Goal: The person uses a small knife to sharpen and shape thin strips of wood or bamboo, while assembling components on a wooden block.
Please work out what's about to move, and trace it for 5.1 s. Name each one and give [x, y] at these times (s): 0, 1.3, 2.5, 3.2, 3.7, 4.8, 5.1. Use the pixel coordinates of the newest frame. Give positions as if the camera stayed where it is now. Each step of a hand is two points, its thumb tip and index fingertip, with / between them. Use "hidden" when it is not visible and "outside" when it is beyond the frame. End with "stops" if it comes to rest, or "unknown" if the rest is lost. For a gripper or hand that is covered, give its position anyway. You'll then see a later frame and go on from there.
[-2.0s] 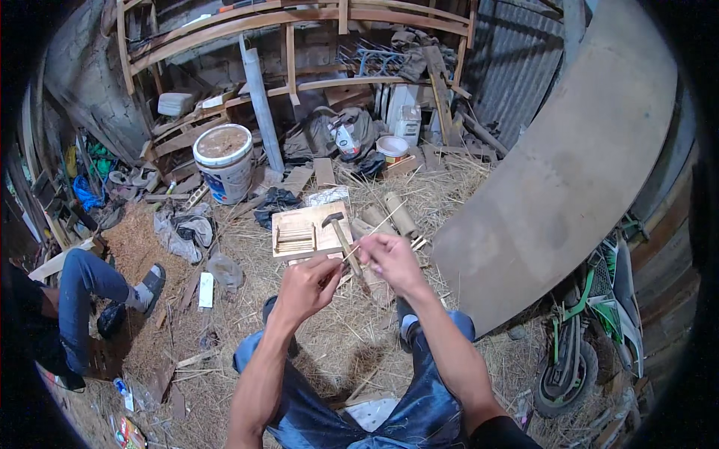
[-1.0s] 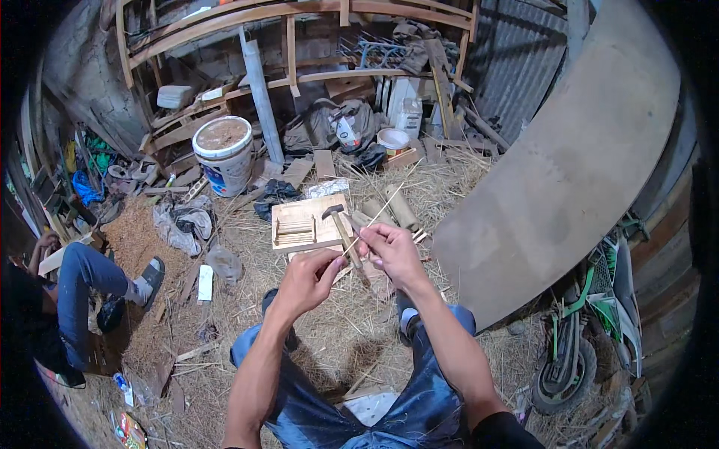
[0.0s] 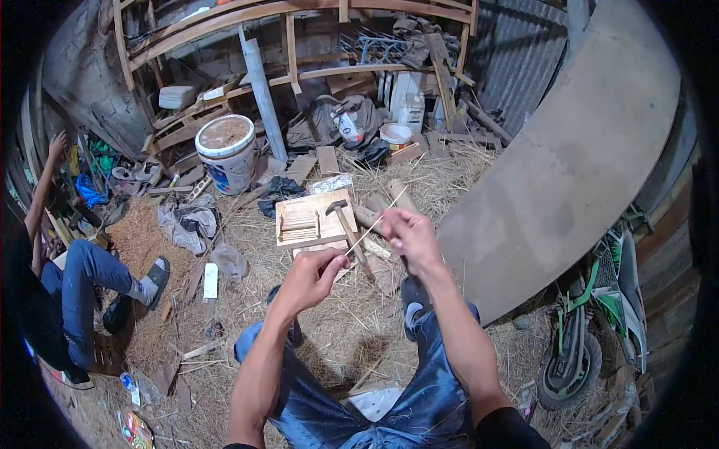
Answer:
thin bamboo strip: [375, 223] [377, 216] [330, 274] [310, 276] [313, 282] [310, 360] [321, 368]
small black-handled knife: [402, 249] hidden [377, 240] [380, 290] [377, 302] [352, 292] [344, 313]
left hand: [344, 259]/[345, 264] [346, 257]/[350, 264] [306, 299]/[318, 302] [247, 256]/[253, 253] [248, 264]/[246, 254] [335, 314]/[343, 295] [334, 326]/[342, 312]
right hand: [386, 213]/[377, 218] [369, 228]/[364, 235] [372, 243]/[371, 237] [366, 290]/[367, 293] [363, 299]/[358, 299] [357, 298]/[348, 275] [350, 316]/[340, 280]

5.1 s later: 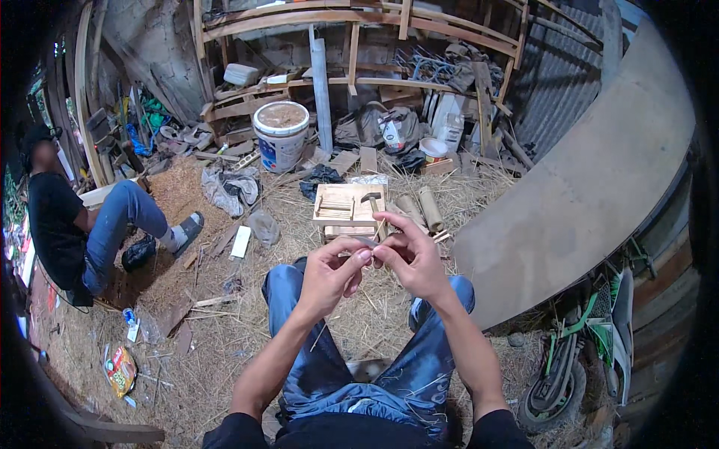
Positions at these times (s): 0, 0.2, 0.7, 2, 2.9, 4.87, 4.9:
thin bamboo strip: [347, 288] [344, 296] [345, 295] [359, 261] [371, 251] [401, 246] [400, 246]
small black-handled knife: [376, 245] [382, 238] [383, 242] [382, 235] [398, 231] [415, 244] [416, 244]
left hand: [367, 253]/[373, 247] [370, 253]/[375, 246] [372, 253]/[378, 246] [374, 247]/[374, 242] [380, 250]/[381, 250] [364, 277]/[363, 275] [363, 277]/[362, 276]
right hand: [381, 247]/[378, 220] [385, 246]/[381, 219] [389, 245]/[384, 215] [388, 243]/[388, 206] [395, 237]/[394, 206] [406, 235]/[405, 244] [407, 234]/[406, 244]

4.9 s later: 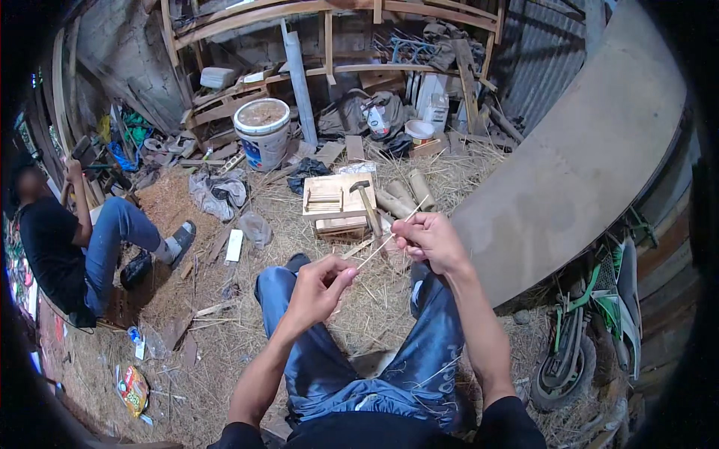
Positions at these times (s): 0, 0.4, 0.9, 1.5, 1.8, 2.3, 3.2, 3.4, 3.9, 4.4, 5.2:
thin bamboo strip: [390, 236] [337, 236] [356, 229] [368, 240] [380, 231] [381, 229] [382, 229] [380, 240] [377, 220] [381, 231] [374, 226]
small black-handled knife: [407, 232] [442, 242] [393, 264] [402, 250] [399, 255] [406, 263] [395, 249] [421, 256] [412, 253] [403, 250] [404, 261]
left hand: [354, 272]/[353, 271] [337, 254]/[339, 254] [346, 224]/[346, 224] [337, 264]/[337, 264] [361, 261]/[363, 258] [363, 253]/[364, 253] [361, 259]/[363, 258] [357, 263]/[359, 262] [361, 251]/[364, 252] [360, 256]/[360, 256] [354, 254]/[357, 258]
right hand: [396, 223]/[396, 233] [432, 190]/[423, 198] [369, 241]/[368, 244] [400, 212]/[398, 215] [392, 217]/[383, 215] [379, 233]/[376, 236] [377, 236]/[376, 240] [402, 212]/[399, 218] [371, 235]/[367, 240] [380, 230]/[380, 235] [364, 238]/[361, 245]

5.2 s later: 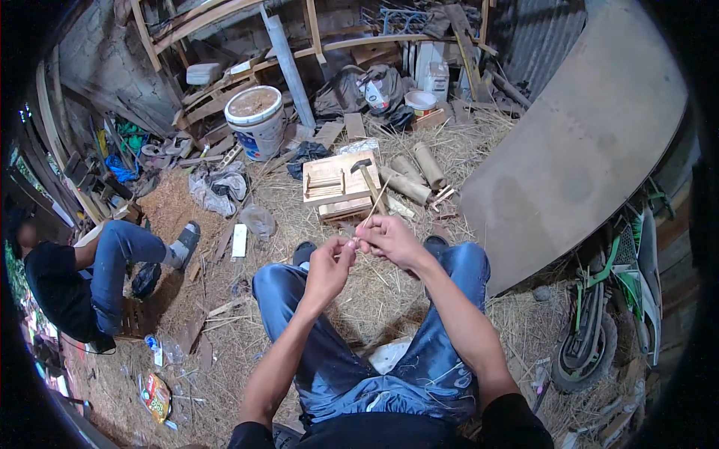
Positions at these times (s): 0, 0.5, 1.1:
small black-handled knife: [408, 247] [409, 254] [439, 220]
left hand: [352, 244]/[356, 248] [353, 248]/[354, 248] [340, 261]/[343, 265]
right hand: [361, 226]/[359, 233] [371, 217]/[372, 226] [431, 172]/[424, 175]

